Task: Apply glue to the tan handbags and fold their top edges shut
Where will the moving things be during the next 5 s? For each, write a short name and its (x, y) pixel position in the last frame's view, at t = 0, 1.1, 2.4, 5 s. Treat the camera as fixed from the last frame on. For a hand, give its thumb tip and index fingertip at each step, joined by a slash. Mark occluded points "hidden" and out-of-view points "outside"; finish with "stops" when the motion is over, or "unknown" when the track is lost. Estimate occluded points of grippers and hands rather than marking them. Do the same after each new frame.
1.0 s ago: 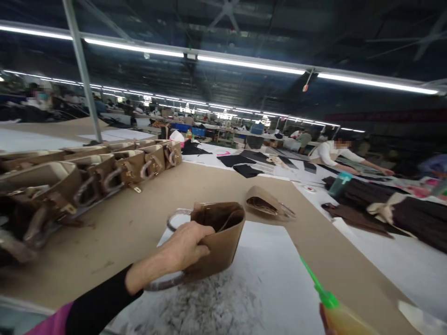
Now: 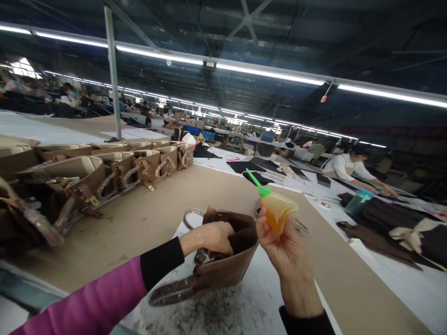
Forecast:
tan handbag: (223, 251) (218, 248) (225, 246) (213, 289)
glue bottle with green nozzle: (278, 209) (262, 204) (270, 225) (334, 325)
left hand: (233, 257)/(231, 256) (203, 232)/(216, 236) (216, 218)/(218, 222) (237, 256)/(240, 256)
right hand: (287, 211)/(277, 205) (268, 200)/(265, 198) (277, 231)/(275, 224) outside/(321, 302)

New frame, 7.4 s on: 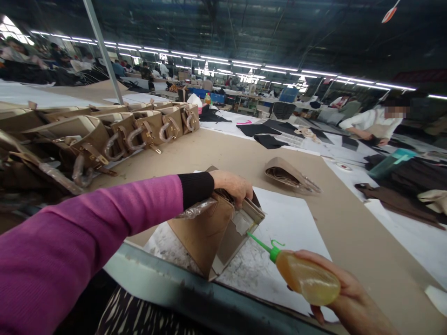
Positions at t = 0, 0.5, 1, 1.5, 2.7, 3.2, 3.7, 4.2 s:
tan handbag: (215, 228) (217, 227) (217, 228) (216, 228) (211, 202) (197, 204) (191, 213) (188, 222)
glue bottle with green nozzle: (306, 277) (285, 298) (280, 309) (304, 275) (280, 279) (266, 245) (258, 244) (257, 251)
left hand: (237, 206)/(241, 207) (237, 206)/(240, 207) (237, 207)/(240, 207) (236, 207)/(239, 207) (222, 186)/(230, 190) (212, 201)/(227, 194) (200, 211)/(222, 199) (194, 221)/(217, 207)
right hand: (304, 280)/(297, 255) (284, 305)/(275, 276) (284, 314)/(268, 285) (301, 275)/(294, 255) (285, 293)/(275, 255) (264, 253)/(262, 230) (263, 258)/(253, 232) (262, 265)/(254, 238)

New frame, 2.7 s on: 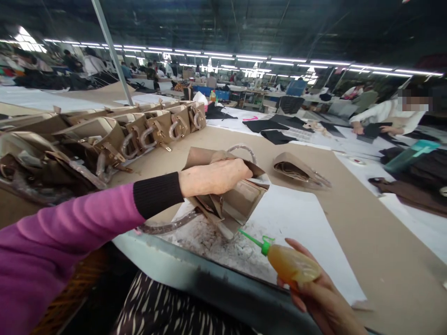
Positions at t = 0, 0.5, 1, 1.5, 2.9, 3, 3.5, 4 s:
tan handbag: (223, 194) (211, 196) (205, 205) (203, 212) (200, 216) stops
glue bottle with green nozzle: (292, 264) (277, 234) (268, 234) (268, 241) (261, 269) (262, 268) (260, 283) (258, 298)
left hand: (234, 179)/(241, 183) (225, 193)/(238, 187) (213, 202)/(233, 192) (208, 212)/(229, 199) (208, 217)/(227, 206) stops
right hand: (297, 276)/(286, 244) (276, 242)/(273, 221) (274, 247)/(263, 223) (273, 253)/(264, 229) (261, 279)/(255, 253) (260, 277)/(253, 252) (257, 292)/(250, 265) (257, 305)/(248, 278)

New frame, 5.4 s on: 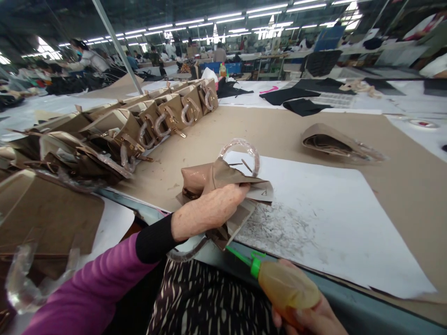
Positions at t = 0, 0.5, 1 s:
tan handbag: (220, 200) (224, 193) (232, 173)
glue bottle with green nozzle: hidden (290, 250) (288, 222)
left hand: (233, 198)/(250, 190) (238, 190)/(252, 185) (245, 162)/(250, 169)

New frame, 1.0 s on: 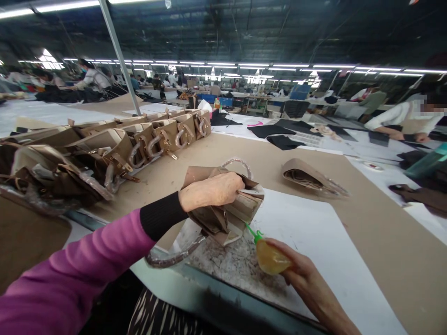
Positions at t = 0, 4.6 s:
tan handbag: (220, 203) (219, 222)
left hand: (232, 193)/(237, 200) (190, 208)/(207, 191)

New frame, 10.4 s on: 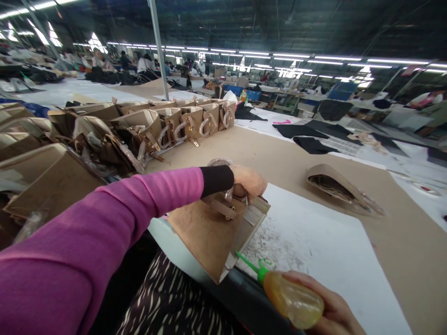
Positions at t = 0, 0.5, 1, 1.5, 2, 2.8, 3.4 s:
tan handbag: (217, 228) (231, 195) (222, 184) (218, 195) (210, 204) (208, 207) (207, 209)
glue bottle with green nozzle: hidden (300, 283) (293, 246) (280, 241) (280, 238) (281, 251) (277, 269)
left hand: (248, 199)/(250, 199) (259, 175)/(258, 177) (242, 190)/(250, 190) (230, 204)/(243, 199) (225, 210)/(238, 205) (223, 216)/(236, 208) (223, 215)/(236, 207)

